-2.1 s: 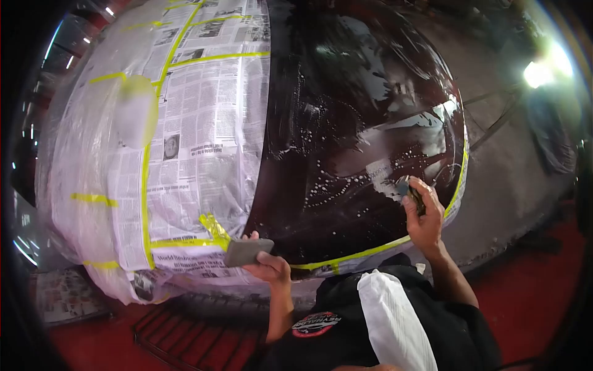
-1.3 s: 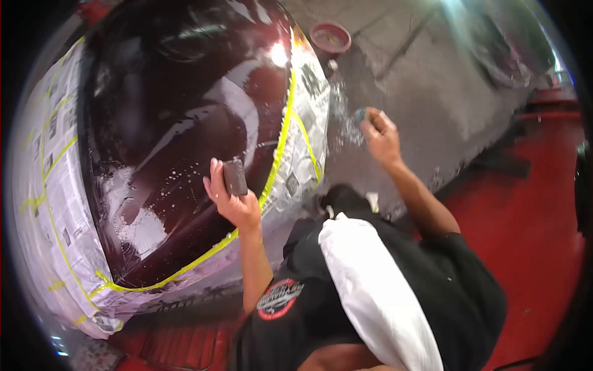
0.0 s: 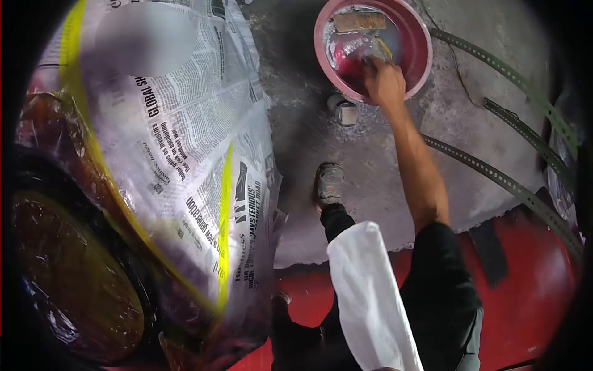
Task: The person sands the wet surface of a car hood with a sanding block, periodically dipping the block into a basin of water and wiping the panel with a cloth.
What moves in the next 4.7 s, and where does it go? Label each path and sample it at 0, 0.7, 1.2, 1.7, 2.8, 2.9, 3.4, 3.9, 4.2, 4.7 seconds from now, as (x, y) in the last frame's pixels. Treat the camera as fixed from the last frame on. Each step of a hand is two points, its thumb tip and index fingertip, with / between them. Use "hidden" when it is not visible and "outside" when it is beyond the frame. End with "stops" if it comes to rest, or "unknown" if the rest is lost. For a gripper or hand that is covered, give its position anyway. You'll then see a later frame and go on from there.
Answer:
small sanding block wrapped in sandpaper: (378, 52) (343, 110) outside outside outside outside (94, 365) (73, 348) hidden (79, 349)
flat dark rectangular squeegee: hidden outside outside outside outside outside (130, 365) stops
left hand: (150, 370)/outside outside outside outside (118, 367)/(114, 368) (127, 370)/(122, 370) outside/(129, 367) (132, 370)/(127, 366) stops
right hand: (367, 67)/(369, 58) (353, 111)/(359, 105) outside outside outside outside (96, 364)/(90, 364) (77, 349)/(72, 347) unknown

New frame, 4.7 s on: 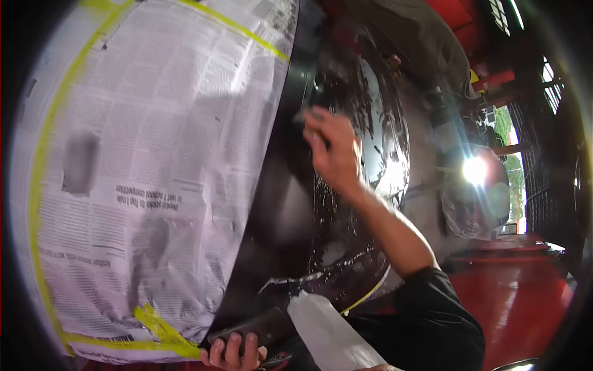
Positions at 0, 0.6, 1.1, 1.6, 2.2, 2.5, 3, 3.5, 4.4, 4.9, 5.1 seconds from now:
small sanding block wrapped in sandpaper: (306, 119) (310, 107) (321, 82) (321, 77) (312, 99) (308, 108) (317, 80) (299, 88) (293, 103) (297, 74) (294, 88)
left hand: (261, 350)/(244, 332) (260, 350)/(242, 329) (257, 349)/(239, 329) (259, 356)/(240, 338) (254, 346)/(241, 331) (257, 348)/(243, 333) (252, 346)/(239, 331) (252, 346)/(245, 330) (249, 349)/(246, 338) (241, 347)/(242, 336) (249, 350)/(259, 343)
right hand: (307, 121)/(306, 106) (312, 115)/(313, 100) (318, 90)/(318, 76) (317, 82)/(316, 71) (317, 103)/(316, 92) (313, 116)/(309, 102) (313, 90)/(312, 79) (301, 98)/(298, 84) (295, 116)/(295, 99) (291, 82)/(295, 69) (292, 91)/(293, 75)

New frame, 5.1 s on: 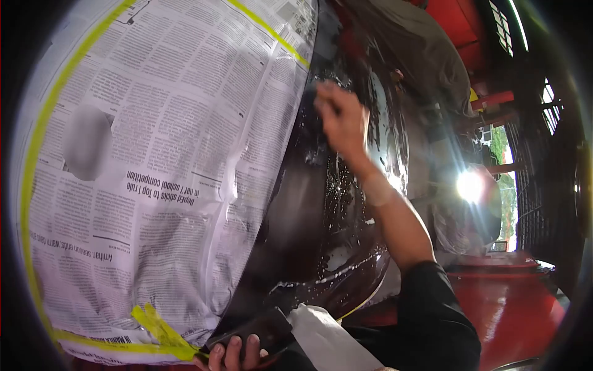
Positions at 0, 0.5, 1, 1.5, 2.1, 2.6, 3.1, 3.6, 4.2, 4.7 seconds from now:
small sanding block wrapped in sandpaper: (320, 92) (323, 103) (317, 77) (321, 105) (317, 112) (317, 84) (318, 106) (315, 91) (316, 86) (313, 97)
left hand: (256, 355)/(271, 348) (255, 356)/(267, 346) (260, 352)/(263, 342) (259, 349)/(258, 343) (252, 350)/(255, 345) (262, 353)/(259, 344) (252, 351)/(250, 342) (252, 350)/(252, 344) (247, 352)/(247, 347) (248, 354)/(248, 350)
right hand: (317, 94)/(320, 79) (325, 116)/(323, 101) (317, 88)/(316, 77) (322, 110)/(323, 100) (321, 124)/(320, 111) (315, 90)/(316, 78) (318, 111)/(316, 99) (317, 104)/(316, 92) (317, 99)/(319, 80) (315, 109)/(314, 95)

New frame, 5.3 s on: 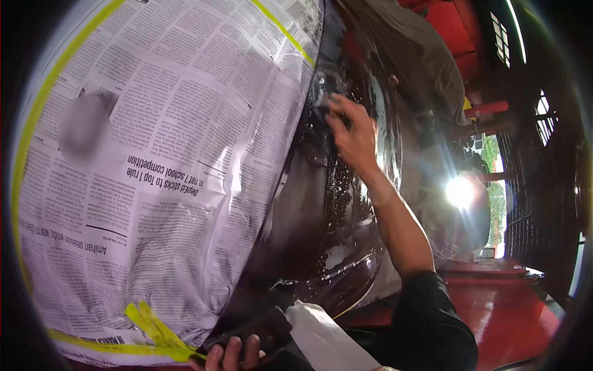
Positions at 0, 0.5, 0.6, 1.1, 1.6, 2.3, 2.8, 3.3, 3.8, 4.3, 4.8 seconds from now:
small sanding block wrapped in sandpaper: (327, 103) (327, 90) (327, 98) (331, 80) (335, 73) (331, 106) (326, 119) (334, 78) (333, 68) (316, 63) (311, 80)
flat dark rectangular squeegee: (252, 334) (248, 332) (248, 333) (249, 329) (246, 331) (247, 330) (246, 330) (247, 330) (236, 332) (240, 331) (243, 329)
left hand: (253, 354)/(262, 347) (253, 354)/(253, 343) (254, 354)/(257, 347) (260, 351)/(256, 341) (255, 352)/(253, 340) (252, 353)/(247, 343) (252, 351)/(252, 345) (257, 350)/(259, 342) (240, 350)/(239, 345) (252, 351)/(238, 337) (265, 357)/(252, 339)
right hand: (328, 114)/(329, 100) (326, 101)/(327, 87) (325, 107)/(327, 93) (330, 91)/(331, 81) (335, 77)/(337, 68) (328, 109)/(330, 100) (329, 128)/(329, 115) (335, 84)/(337, 75) (333, 74)/(333, 63) (317, 68)/(319, 57) (313, 89)/(317, 77)

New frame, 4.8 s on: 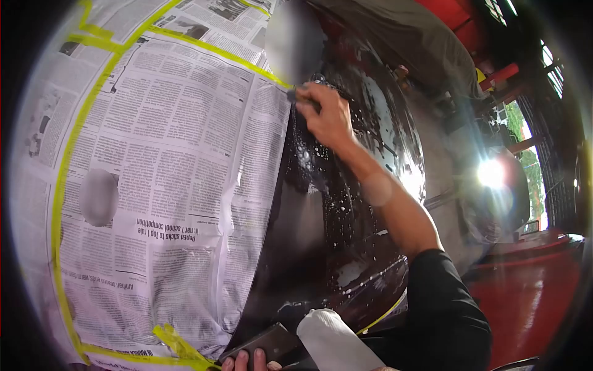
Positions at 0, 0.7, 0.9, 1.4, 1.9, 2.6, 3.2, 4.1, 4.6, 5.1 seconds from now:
small sanding block wrapped in sandpaper: (296, 95) (298, 119) (307, 68) (300, 87) (281, 164) (312, 99) (294, 146) (290, 117) (292, 89) (286, 163)
left hand: outside/(270, 356) (267, 362)/(250, 350) (264, 362)/(252, 351) (262, 367)/(261, 359) (262, 369)/(258, 360) (266, 370)/(263, 362) (267, 370)/(265, 360) (265, 369)/(266, 357) (272, 369)/(271, 360) (264, 368)/(257, 358)
right hand: (300, 103)/(301, 90) (303, 133)/(297, 119) (305, 72)/(307, 61) (298, 94)/(299, 79) (286, 178)/(282, 161) (311, 105)/(313, 91) (297, 162)/(296, 149) (292, 123)/(292, 111) (296, 97)/(292, 88) (292, 174)/(286, 161)

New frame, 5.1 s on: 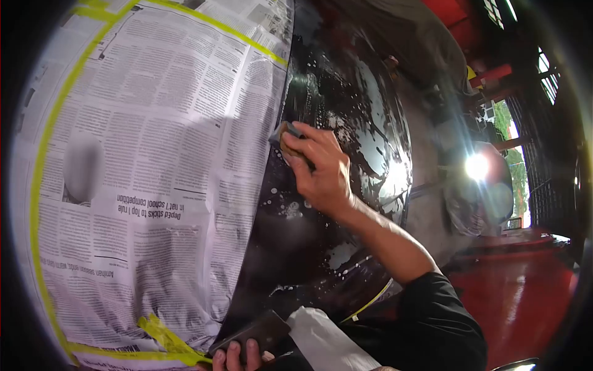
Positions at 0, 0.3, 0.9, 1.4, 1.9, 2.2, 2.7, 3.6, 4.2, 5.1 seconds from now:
small sanding block wrapped in sandpaper: (286, 137) (288, 90) (292, 77) (323, 77) (306, 116) (303, 103) (297, 80) (293, 82) (292, 84) (288, 105)
left hand: (263, 357)/(255, 346) (259, 354)/(260, 350) (263, 352)/(252, 340) (264, 358)/(263, 348) (267, 356)/(261, 347) (259, 351)/(256, 345) (265, 356)/(259, 351) (269, 352)/(270, 347) (260, 356)/(244, 344) (270, 353)/(259, 341)
right hand: (291, 150)/(286, 136) (294, 98)/(292, 86) (297, 83)/(296, 70) (315, 78)/(318, 71) (314, 120)/(312, 111) (308, 115)/(307, 106) (298, 90)/(296, 79) (297, 93)/(296, 85) (295, 90)/(294, 78) (289, 118)/(287, 105)

